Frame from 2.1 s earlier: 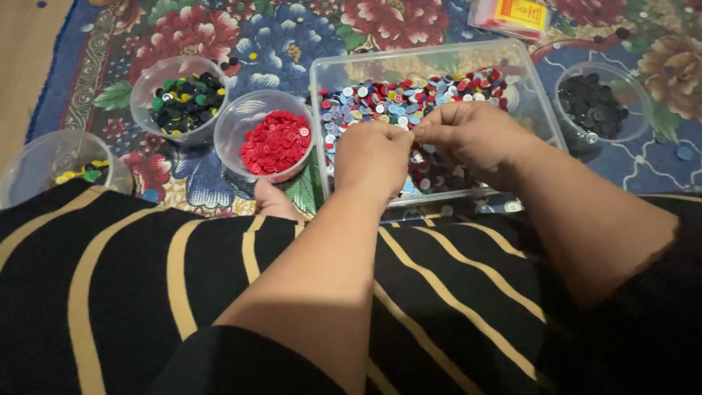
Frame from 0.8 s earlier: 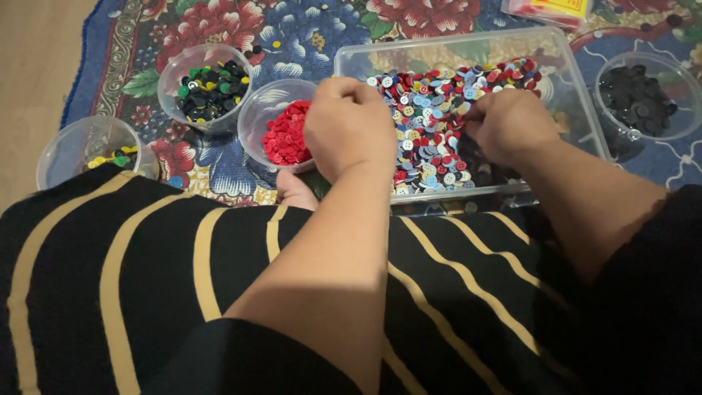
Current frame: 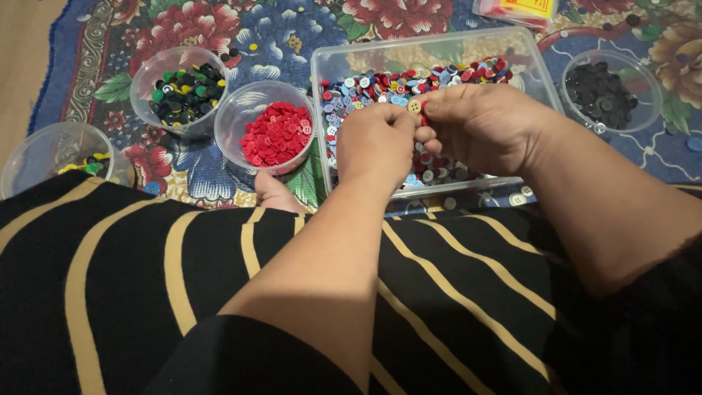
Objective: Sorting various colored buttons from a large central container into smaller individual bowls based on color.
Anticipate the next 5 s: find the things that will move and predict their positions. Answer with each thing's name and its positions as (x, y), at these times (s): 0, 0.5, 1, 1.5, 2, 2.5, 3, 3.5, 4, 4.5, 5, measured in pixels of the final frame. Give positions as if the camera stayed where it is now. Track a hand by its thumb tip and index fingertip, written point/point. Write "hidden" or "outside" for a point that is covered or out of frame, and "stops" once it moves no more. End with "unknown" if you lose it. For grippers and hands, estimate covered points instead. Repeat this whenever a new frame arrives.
left hand: (407, 121)/(418, 122) (410, 118)/(415, 121) (410, 123)/(418, 132) (302, 103)/(305, 107) (314, 116)/(313, 117) (374, 111)/(380, 106) (401, 136)/(412, 143) (369, 101)/(366, 118) (295, 110)/(294, 116) (371, 112)/(384, 120) (390, 125)/(396, 137)
right hand: (428, 106)/(416, 104) (421, 115)/(417, 114) (430, 112)/(426, 95) (484, 97)/(484, 87) (445, 145)/(441, 136) (440, 141)/(437, 138) (417, 141)/(416, 131) (426, 125)/(422, 121) (444, 136)/(439, 131) (441, 128)/(445, 132) (429, 140)/(430, 133)

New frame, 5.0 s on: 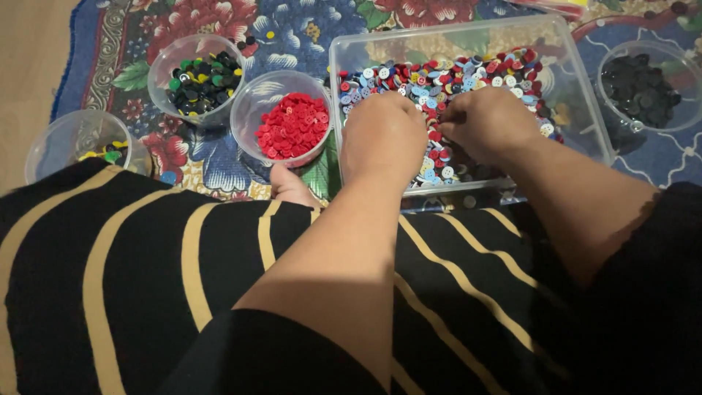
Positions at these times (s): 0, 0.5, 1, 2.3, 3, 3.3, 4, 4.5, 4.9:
left hand: (411, 115)/(416, 127) (408, 133)/(415, 131) (419, 123)/(418, 130) (326, 91)/(331, 95) (404, 132)/(406, 137) (422, 108)/(421, 116) (319, 90)/(318, 100) (400, 97)/(396, 92) (408, 106)/(414, 119)
right hand: (448, 131)/(449, 124) (425, 128)/(426, 129) (430, 127)/(430, 129) (472, 96)/(467, 97) (448, 99)/(457, 114) (439, 107)/(433, 111) (448, 129)/(441, 115) (430, 106)/(429, 109) (429, 104)/(422, 106)

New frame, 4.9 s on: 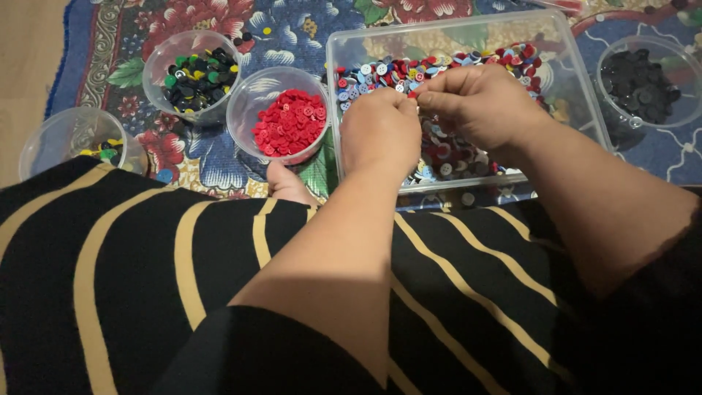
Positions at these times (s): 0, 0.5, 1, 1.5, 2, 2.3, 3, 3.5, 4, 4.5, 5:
small red button: (412, 95) (344, 67) hidden hidden hidden hidden hidden hidden hidden hidden hidden
beige four-hole button: hidden hidden hidden hidden hidden hidden hidden hidden hidden (431, 118) (437, 90)
left hand: (403, 105)/(409, 118) (344, 81)/(354, 83) (297, 74)/(324, 99) (412, 106)/(411, 121) (407, 118)/(423, 127) (405, 117)/(423, 120) (306, 97)/(302, 111) (406, 111)/(397, 114) (294, 114)/(295, 123) (386, 108)/(395, 108) (421, 98)/(421, 114)
right hand: (423, 103)/(416, 104) (469, 105)/(469, 97) (443, 132)/(444, 115) (447, 132)/(446, 121) (432, 114)/(425, 116) (436, 107)/(432, 105) (425, 139)/(435, 135) (419, 110)/(416, 122) (425, 168)/(418, 145) (417, 136)/(418, 127) (429, 105)/(426, 100)

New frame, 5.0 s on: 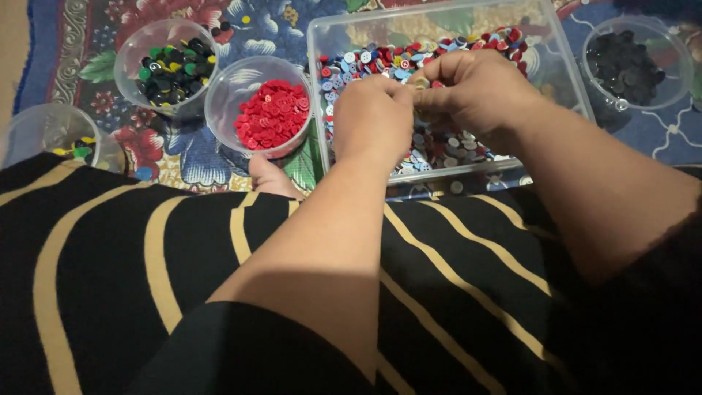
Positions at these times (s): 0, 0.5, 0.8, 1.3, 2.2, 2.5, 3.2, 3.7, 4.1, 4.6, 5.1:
left hand: (404, 92)/(405, 107) (409, 98)/(408, 112) (400, 89)/(403, 105) (389, 104)/(409, 98) (314, 78)/(324, 74) (346, 81)/(360, 86) (309, 79)/(313, 77) (403, 121)/(399, 122) (419, 121)/(413, 117) (414, 104)/(407, 106) (241, 123)/(244, 120)
right hand: (412, 99)/(410, 93) (434, 68)/(415, 82) (435, 90)/(409, 85) (425, 99)/(411, 93) (442, 104)/(423, 83) (442, 100)/(413, 80) (427, 111)/(416, 68) (419, 112)/(407, 78) (419, 104)/(402, 67) (414, 91)/(389, 75) (402, 148)/(396, 109)

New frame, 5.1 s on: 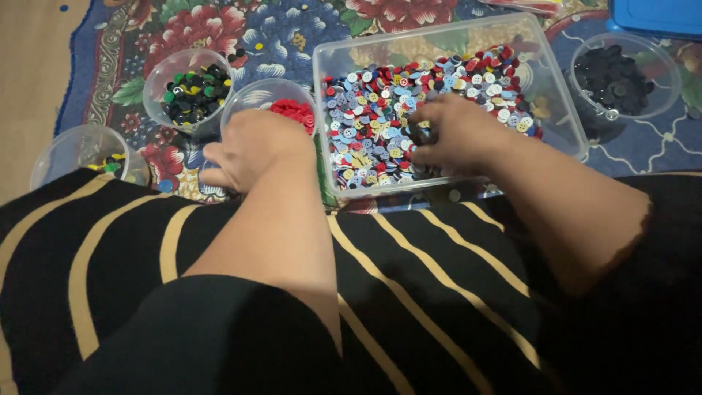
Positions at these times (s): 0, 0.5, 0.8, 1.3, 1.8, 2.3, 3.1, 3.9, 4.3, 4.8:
left hand: (259, 134)/(262, 132) (338, 102)/(343, 109) (384, 133)/(385, 126) (401, 112)/(397, 119) (398, 115)/(398, 121) (405, 124)/(396, 128) (419, 127)/(421, 136) (410, 139)/(419, 138) (295, 104)/(297, 109) (254, 106)/(260, 117)
right hand: (413, 158)/(407, 120) (439, 162)/(415, 154) (471, 119)/(459, 108) (439, 130)/(432, 120) (453, 91)/(445, 96) (440, 133)/(433, 134) (432, 117)/(432, 122) (425, 134)/(428, 118) (416, 136)/(417, 129) (393, 150)/(386, 124)

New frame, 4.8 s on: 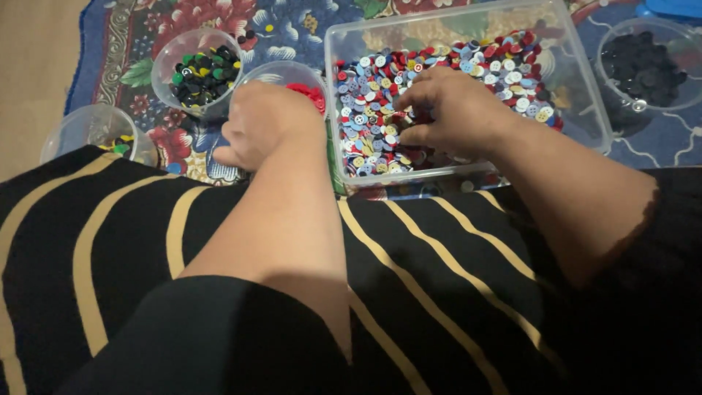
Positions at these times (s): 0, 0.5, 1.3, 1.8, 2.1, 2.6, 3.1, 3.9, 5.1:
left hand: (268, 92)/(272, 102) (373, 100)/(379, 103) (419, 103)/(411, 114) (414, 100)/(416, 116) (414, 105)/(417, 120) (433, 90)/(430, 104) (429, 80)/(435, 81) (334, 70)/(338, 78) (422, 120)/(429, 134)
right hand: (407, 140)/(401, 113) (468, 122)/(454, 113) (452, 125)/(444, 117) (435, 126)/(448, 120) (453, 123)/(464, 123) (456, 96)/(452, 87) (459, 78)/(453, 78) (472, 119)/(467, 107) (455, 133)/(454, 128)

